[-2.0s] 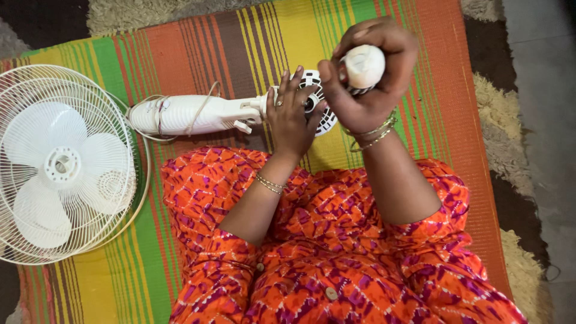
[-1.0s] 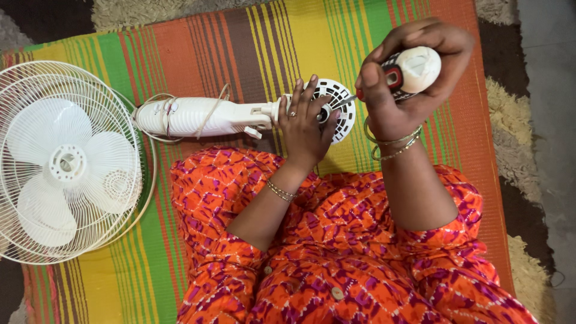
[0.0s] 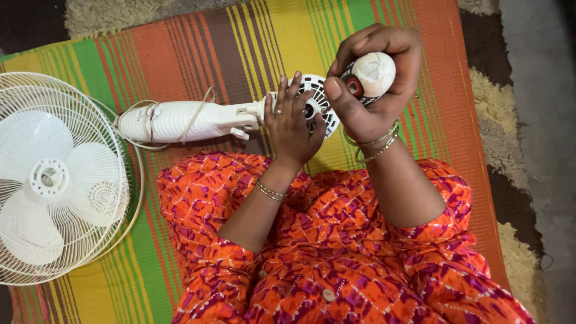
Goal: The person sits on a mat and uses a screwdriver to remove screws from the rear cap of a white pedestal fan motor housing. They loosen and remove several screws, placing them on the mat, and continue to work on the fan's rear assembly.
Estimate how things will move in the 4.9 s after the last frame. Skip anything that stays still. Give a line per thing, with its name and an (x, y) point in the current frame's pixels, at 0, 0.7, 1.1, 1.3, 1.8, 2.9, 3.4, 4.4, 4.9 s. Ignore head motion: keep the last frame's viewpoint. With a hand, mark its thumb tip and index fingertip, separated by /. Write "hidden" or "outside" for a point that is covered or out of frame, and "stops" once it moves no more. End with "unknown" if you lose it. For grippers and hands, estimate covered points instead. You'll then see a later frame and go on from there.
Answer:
screwdriver with stars-and-stripes handle: (362, 81) (341, 103) (333, 107) (333, 95) (318, 55) (325, 94) (331, 75) (350, 58) (350, 49)
left hand: (316, 113)/(309, 91) (320, 109)/(306, 82) (322, 111)/(303, 81) (324, 113)/(308, 85) (317, 114)/(305, 91) (320, 113)/(303, 85) (316, 113)/(307, 92) (338, 106)/(334, 81) (329, 99)/(331, 90)
right hand: (328, 79)/(369, 47) (311, 110)/(337, 76) (302, 112)/(326, 81) (298, 100)/(332, 58) (295, 82)/(329, 18) (311, 121)/(312, 68) (328, 101)/(342, 33) (381, 57)/(376, 11) (332, 77)/outside

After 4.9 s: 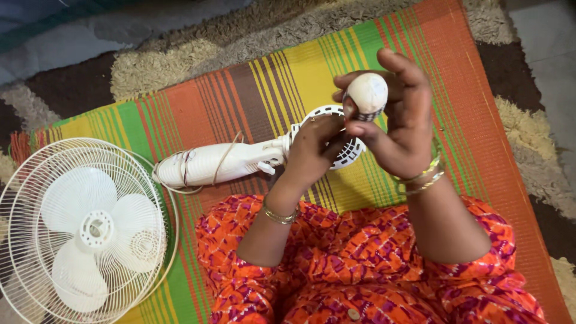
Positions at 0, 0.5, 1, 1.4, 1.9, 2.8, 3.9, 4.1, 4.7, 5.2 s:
screwdriver with stars-and-stripes handle: (364, 102) (326, 105) (341, 99) (350, 111) (334, 118) (344, 117) (499, 71) (519, 67) (534, 69) (544, 73)
left hand: (349, 138)/(350, 129) (342, 129)/(341, 117) (340, 137)/(347, 121) (344, 133)/(344, 125) (347, 134)/(345, 124) (350, 139)/(347, 128) (346, 124)/(340, 121) (341, 120)/(333, 123) (335, 118)/(332, 115) (332, 125)/(330, 118)
right hand: (349, 128)/(385, 56) (333, 139)/(363, 78) (339, 121)/(362, 74) (332, 131)/(353, 80) (331, 134)/(339, 89) (336, 140)/(346, 94) (462, 94)/(527, 46) (480, 91)/(550, 44) (506, 90)/(562, 48) (514, 92)/outside

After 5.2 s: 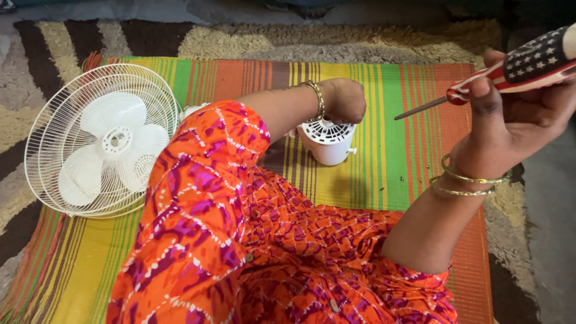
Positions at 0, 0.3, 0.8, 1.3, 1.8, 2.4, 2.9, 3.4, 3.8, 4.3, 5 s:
screwdriver with stars-and-stripes handle: (502, 74) (502, 72) (421, 62) (381, 70) (382, 73) (379, 72) (376, 74) (378, 68) (371, 64) (380, 65) (384, 65)
left hand: (339, 122)/(340, 115) (339, 118)/(340, 113) (344, 98)/(341, 82) (351, 141)/(337, 104) (350, 145)/(337, 111) (350, 148)/(336, 113) (351, 150)/(337, 116) (351, 149)/(336, 114) (351, 149)/(336, 115) (351, 150)/(336, 117) (343, 126)/(337, 95)
right hand: (475, 83)/(532, 63) (478, 80)/(535, 57) (401, 70)/(444, 38) (364, 85)/(389, 62) (363, 84)/(389, 65) (357, 85)/(387, 64) (357, 91)/(388, 63) (347, 90)/(366, 68) (344, 92)/(355, 73) (353, 94)/(360, 76) (355, 94)/(361, 78)

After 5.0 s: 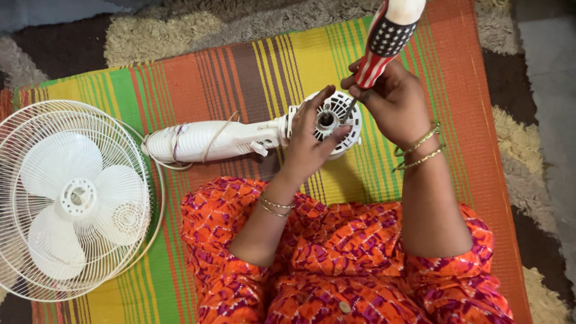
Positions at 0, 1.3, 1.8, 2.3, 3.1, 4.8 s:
screwdriver with stars-and-stripes handle: (383, 47) (365, 102) (368, 106) (402, 95) outside (433, 81)
small metal screw: hidden hidden hidden (333, 128) (411, 152) hidden
left hand: (351, 132)/(329, 91) (341, 126)/(337, 119) (348, 129)/(340, 122) (340, 131)/(330, 98) (414, 162)/(415, 154) outside
right hand: (354, 89)/(357, 68) (329, 128)/(361, 66) (335, 126)/(367, 79) (379, 108)/(430, 65) outside (486, 61)/(455, 68)

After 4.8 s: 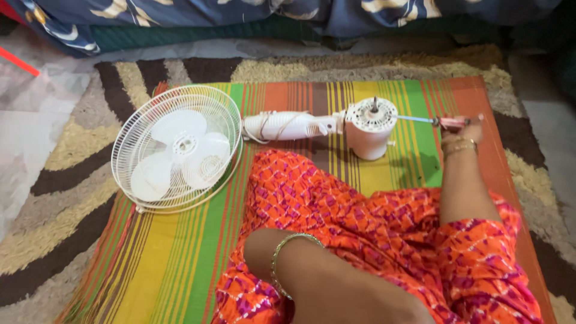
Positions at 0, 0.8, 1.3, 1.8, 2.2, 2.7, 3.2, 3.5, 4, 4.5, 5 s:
screwdriver with stars-and-stripes handle: (447, 122) (518, 129) (491, 123) (466, 120) (454, 109) (397, 101) (400, 98) (392, 93) (383, 98) (377, 89) (358, 88)
left hand: outside/(386, 323) (351, 94)/(349, 85) (383, 116)/(358, 102) (378, 112)/(368, 99) (375, 128)/(365, 110) (374, 125)/(363, 108) (374, 126)/(364, 108) (376, 124)/(365, 105) (377, 129)/(365, 106) (381, 135)/(366, 110) (376, 138)/(363, 113)
right hand: (489, 112)/(464, 114) (564, 123)/outside (484, 115)/(500, 112) (476, 115)/(491, 106) (493, 105)/(494, 106) (396, 99)/(408, 99) (397, 94)/(406, 94) (388, 88)/(396, 88) (379, 86)/(387, 89) (370, 100)/(383, 80) (355, 99)/(359, 81)

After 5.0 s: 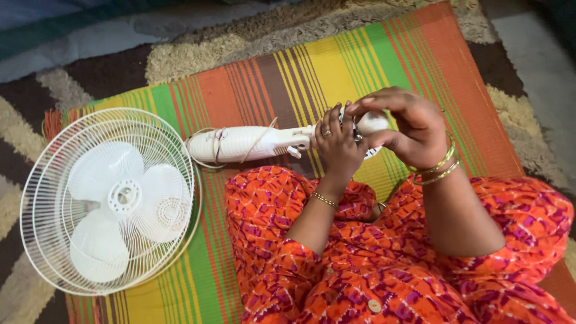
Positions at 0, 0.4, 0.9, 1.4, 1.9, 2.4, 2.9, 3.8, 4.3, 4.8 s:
screwdriver with stars-and-stripes handle: (369, 123) (394, 124) (368, 128) (367, 132) (360, 116) (361, 122) (364, 119) (369, 112) (376, 112) (384, 101)
left hand: (371, 133)/(348, 105) (369, 131)/(348, 108) (369, 136)/(354, 119) (368, 134)/(352, 115) (367, 133)/(345, 114) (366, 136)/(345, 116) stops
right hand: (370, 144)/(366, 109) (418, 108)/(406, 112) (358, 128)/(358, 126) (364, 145)/(360, 132) (358, 136)/(349, 117) (350, 133)/(358, 109) (339, 133)/(353, 128) (366, 126)/(366, 94) (358, 133)/(362, 96) (350, 120)/(364, 102)

